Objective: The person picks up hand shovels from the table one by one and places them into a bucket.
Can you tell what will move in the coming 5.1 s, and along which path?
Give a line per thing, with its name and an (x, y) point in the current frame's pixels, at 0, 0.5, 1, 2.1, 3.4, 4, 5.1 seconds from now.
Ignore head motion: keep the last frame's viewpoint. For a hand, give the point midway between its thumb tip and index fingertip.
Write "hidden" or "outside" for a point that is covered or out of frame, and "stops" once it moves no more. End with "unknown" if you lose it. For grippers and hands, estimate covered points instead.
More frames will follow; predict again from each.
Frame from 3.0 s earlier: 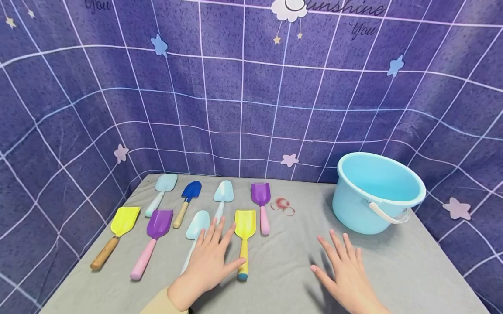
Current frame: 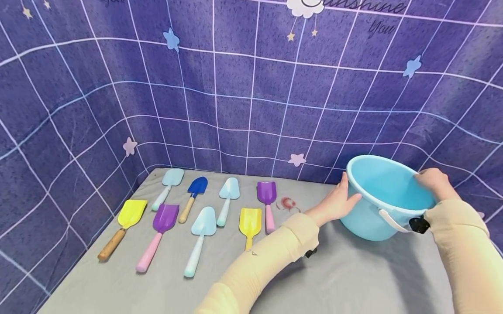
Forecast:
light blue plastic bucket: (387, 198) (382, 197) (369, 203) (340, 218) stops
yellow shovel with blue-tipped yellow handle: (249, 235) (249, 235) (249, 235) (249, 235) (249, 235) (260, 225) (253, 223)
left hand: (347, 183) (337, 182) (323, 189) (291, 206) (245, 250) (248, 255) (233, 238)

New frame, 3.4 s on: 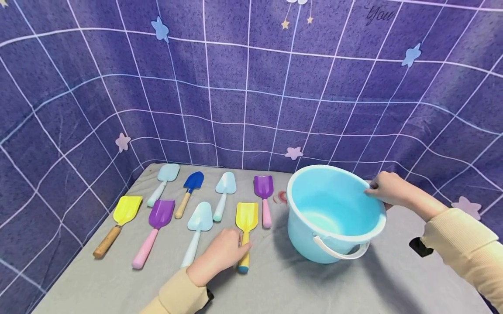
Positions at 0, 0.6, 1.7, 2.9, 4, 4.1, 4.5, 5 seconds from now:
yellow shovel with blue-tipped yellow handle: (247, 230) (248, 228) (240, 223) (253, 170) (296, 180) (301, 185) (312, 194) (322, 211)
left hand: (241, 246) (244, 251) (228, 234) (235, 177) (281, 177) (287, 180) (303, 183) (316, 200)

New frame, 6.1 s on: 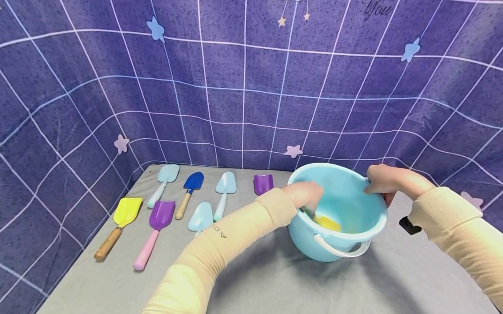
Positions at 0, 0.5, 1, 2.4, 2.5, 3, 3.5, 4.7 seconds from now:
purple shovel with pink handle: (263, 185) (263, 185) (263, 185) (263, 185) (263, 185) (263, 185) (264, 196) (263, 194)
left hand: (308, 213) (303, 210) (314, 204) (273, 185) (270, 189) (264, 198) (264, 208) (257, 203)

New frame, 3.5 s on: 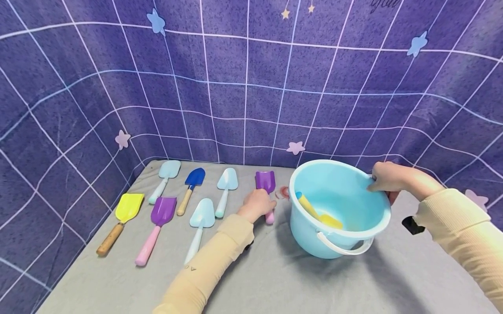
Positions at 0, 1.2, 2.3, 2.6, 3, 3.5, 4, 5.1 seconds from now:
purple shovel with pink handle: (266, 193) (265, 191) (258, 184) (258, 175) (258, 161) (269, 148) (294, 155) (321, 191)
left hand: (266, 205) (259, 200) (248, 186) (248, 178) (247, 162) (255, 148) (278, 156) (307, 185)

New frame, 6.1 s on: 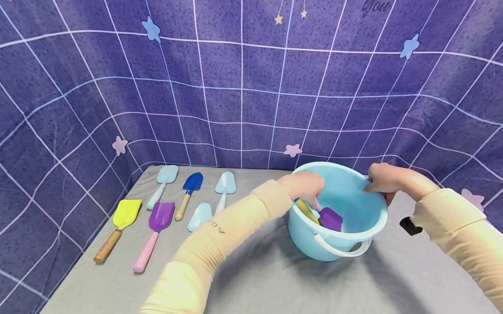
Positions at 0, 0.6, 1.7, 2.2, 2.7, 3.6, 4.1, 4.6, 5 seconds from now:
light blue shovel with pale handle: (199, 220) (199, 220) (199, 220) (199, 220) (199, 220) (199, 220) (199, 220) (199, 220) (200, 231)
left hand: (310, 203) (310, 209) (310, 210) (304, 195) (293, 186) (246, 201) (214, 220) (196, 240) (193, 247)

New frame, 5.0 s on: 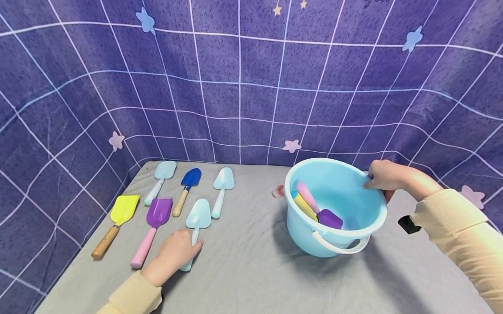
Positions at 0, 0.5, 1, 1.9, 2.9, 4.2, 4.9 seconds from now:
light blue shovel with pale handle: (196, 229) (196, 230) (192, 230) (175, 216) (212, 167) (294, 161) (317, 193)
left hand: (190, 244) (188, 244) (181, 237) (170, 218) (196, 170) (273, 156) (302, 184)

